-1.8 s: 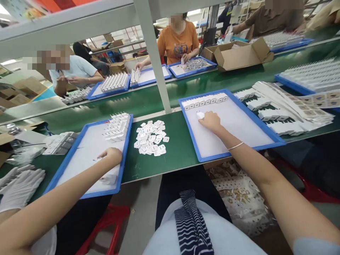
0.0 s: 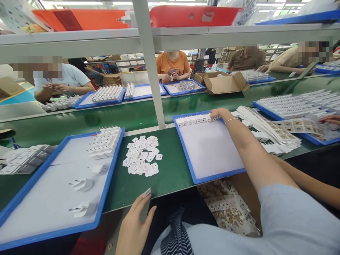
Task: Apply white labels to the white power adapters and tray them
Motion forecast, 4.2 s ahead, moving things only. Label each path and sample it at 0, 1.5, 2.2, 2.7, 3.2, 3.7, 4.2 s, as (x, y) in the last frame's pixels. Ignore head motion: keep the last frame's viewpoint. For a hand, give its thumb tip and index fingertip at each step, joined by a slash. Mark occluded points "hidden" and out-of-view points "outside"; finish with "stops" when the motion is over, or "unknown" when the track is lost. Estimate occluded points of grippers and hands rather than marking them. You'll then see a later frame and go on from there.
pair of white power adapters: hidden (162, 181) (166, 209) (160, 204) (159, 203) (158, 205) (158, 210)
white label: hidden hidden hidden (179, 183) (171, 184) (167, 199) (164, 202)
white label: (147, 192) (161, 166) (167, 186) (160, 185) (159, 183) (155, 183) (157, 188)
left hand: (152, 207)/(151, 196) (167, 182)/(169, 173) (178, 215)/(174, 196) (172, 208)/(167, 191) (172, 205)/(166, 188) (165, 203)/(161, 188) (163, 208)/(161, 192)
right hand: (209, 117)/(210, 116) (163, 178)/(165, 167) (171, 186)/(173, 190) (180, 176)/(182, 180) (172, 183)/(172, 183) (170, 195)/(176, 204) (165, 200)/(173, 207)

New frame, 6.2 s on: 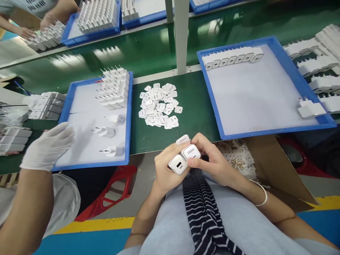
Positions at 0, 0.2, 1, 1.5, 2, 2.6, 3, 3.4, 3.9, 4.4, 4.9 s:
pair of white power adapters: (184, 159) (183, 159) (174, 163) (175, 167) (170, 160) (169, 160) (172, 159) (174, 159) (175, 161) (177, 163) (178, 167)
white label: (192, 153) (191, 155) (188, 157) (193, 160) hidden hidden hidden hidden hidden hidden hidden
white label: hidden hidden hidden (186, 143) (182, 160) (180, 158) (180, 157) (179, 157) (181, 158) (184, 161) (185, 165)
white label: (183, 140) (183, 140) (181, 141) (185, 144) (181, 136) (180, 136) (180, 137) (182, 136) (184, 138) (186, 140) (190, 144)
left hand: (195, 161)/(193, 146) (196, 163)/(193, 148) (193, 163)/(189, 148) (193, 167)/(194, 153) (187, 154)/(190, 144) (186, 153)/(188, 143) (186, 153)/(189, 144) (188, 153)/(190, 143) (190, 155)/(194, 147) (190, 157)/(196, 151) (196, 163)/(199, 156)
right hand: (185, 160)/(195, 155) (188, 163)/(196, 156) (194, 154)/(197, 159) (190, 141)/(191, 145) (183, 156)/(193, 166) (180, 154)/(192, 165) (181, 154)/(192, 164) (183, 154)/(191, 163) (184, 155)/(191, 163) (189, 157)/(197, 165) (185, 160)/(204, 167)

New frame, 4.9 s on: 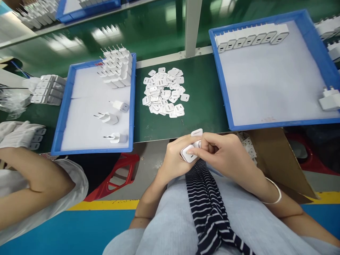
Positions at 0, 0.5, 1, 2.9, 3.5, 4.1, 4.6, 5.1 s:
pair of white power adapters: (191, 151) (190, 149) (195, 147) hidden (106, 91) stops
pair of white power adapters: (330, 100) (330, 100) (330, 100) outside (223, 120) (207, 151) (186, 144) (189, 147)
white label: (190, 154) (182, 154) (189, 152) hidden hidden hidden hidden hidden
white label: (197, 132) (190, 129) (193, 128) hidden (199, 102) (199, 122) (205, 139) (199, 138)
left hand: (201, 152)/(205, 145) (204, 155)/(202, 138) (199, 147)/(202, 135) unknown
right hand: (191, 148)/(211, 155) (194, 159)/(191, 124) (186, 143)/(189, 133) (303, 94)/outside (199, 129)/(204, 109) (204, 123)/(204, 125) (211, 136)/(214, 144) (204, 136)/(210, 143)

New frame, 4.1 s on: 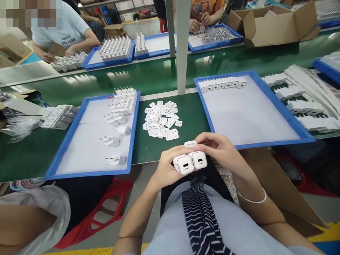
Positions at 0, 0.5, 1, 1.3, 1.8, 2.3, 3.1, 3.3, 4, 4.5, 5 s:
pair of white power adapters: (191, 162) (178, 157) (179, 159) (180, 158) (182, 156) (184, 156) (187, 156) (187, 155) (154, 159) (148, 159) (148, 159)
white label: (191, 144) (195, 157) (191, 156) (192, 156) (192, 154) (193, 154) (195, 156) (194, 157) (165, 156) stops
white label: hidden hidden hidden hidden hidden hidden hidden hidden (173, 133) (175, 138) (176, 139)
left hand: (199, 172)/(198, 152) (191, 164)/(186, 147) (191, 163)/(189, 148) (192, 163)/(189, 148) (194, 162)/(191, 147) (194, 162)/(191, 147) (195, 164)/(194, 148) (199, 166)/(194, 149) (168, 163)/(163, 153) (164, 164)/(160, 153) (165, 165)/(161, 154)
right hand: (194, 145)/(195, 146) (199, 154)/(203, 161) (195, 155)/(200, 161) (197, 154)/(201, 160) (197, 154)/(202, 159) (198, 153)/(202, 158) (198, 151)/(203, 152) (200, 146)/(194, 145) (173, 138)/(171, 134) (175, 141)/(175, 136) (177, 142)/(177, 138)

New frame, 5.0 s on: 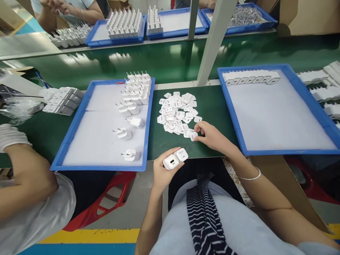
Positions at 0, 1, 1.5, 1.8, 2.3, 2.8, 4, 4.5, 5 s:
pair of white power adapters: (176, 159) (182, 156) (190, 156) (190, 157) (194, 159) (195, 159) (193, 163) (194, 163) (194, 159)
white label: (182, 154) (189, 152) (196, 152) (196, 153) (200, 150) (202, 148) (200, 154) stops
white label: (194, 135) (191, 136) (195, 141) (205, 141) (206, 161) (203, 166) (197, 169) (197, 170) (190, 164)
white label: (188, 134) (186, 136) (191, 141) (193, 140) (194, 138) (195, 138) stops
left hand: (184, 163)/(179, 150) (191, 160)/(186, 147) (200, 163)/(193, 149) (201, 161)/(194, 147) (198, 158)/(195, 145) (200, 160)/(198, 145) (198, 164)/(197, 150) (199, 164)/(196, 150) (202, 162)/(198, 148)
right hand: (195, 138)/(195, 134) (190, 139)/(192, 138) (197, 143)/(188, 136) (206, 141)/(203, 135) (208, 168)/(215, 166) (206, 171)/(205, 160) (199, 175)/(208, 156) (197, 175)/(208, 156) (199, 169)/(204, 153)

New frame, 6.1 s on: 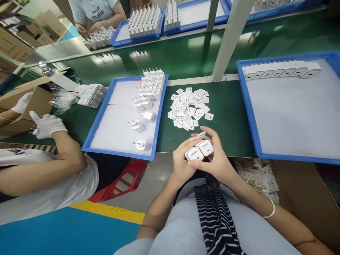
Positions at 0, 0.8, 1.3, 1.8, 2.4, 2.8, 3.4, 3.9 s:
pair of white power adapters: (200, 152) (124, 145) (126, 139) stops
pair of white power adapters: outside outside outside outside hidden hidden (236, 131) (208, 147)
white label: (201, 135) hidden hidden (183, 120) (200, 136) (200, 133) (235, 110) hidden
left hand: (204, 153)/(202, 140) (125, 143)/(130, 145) (117, 134)/(124, 140) (174, 144)/(193, 127) (202, 158)/(207, 140) (206, 153)/(203, 136) (227, 135)/(236, 118) (215, 151)/(217, 136)
right hand: (187, 164)/(200, 129) (196, 159)/(192, 147) (207, 160)/(200, 152) outside (323, 52)/(323, 57) (300, 70)/(325, 55) (230, 144)/(232, 120) (227, 121)/(225, 122)

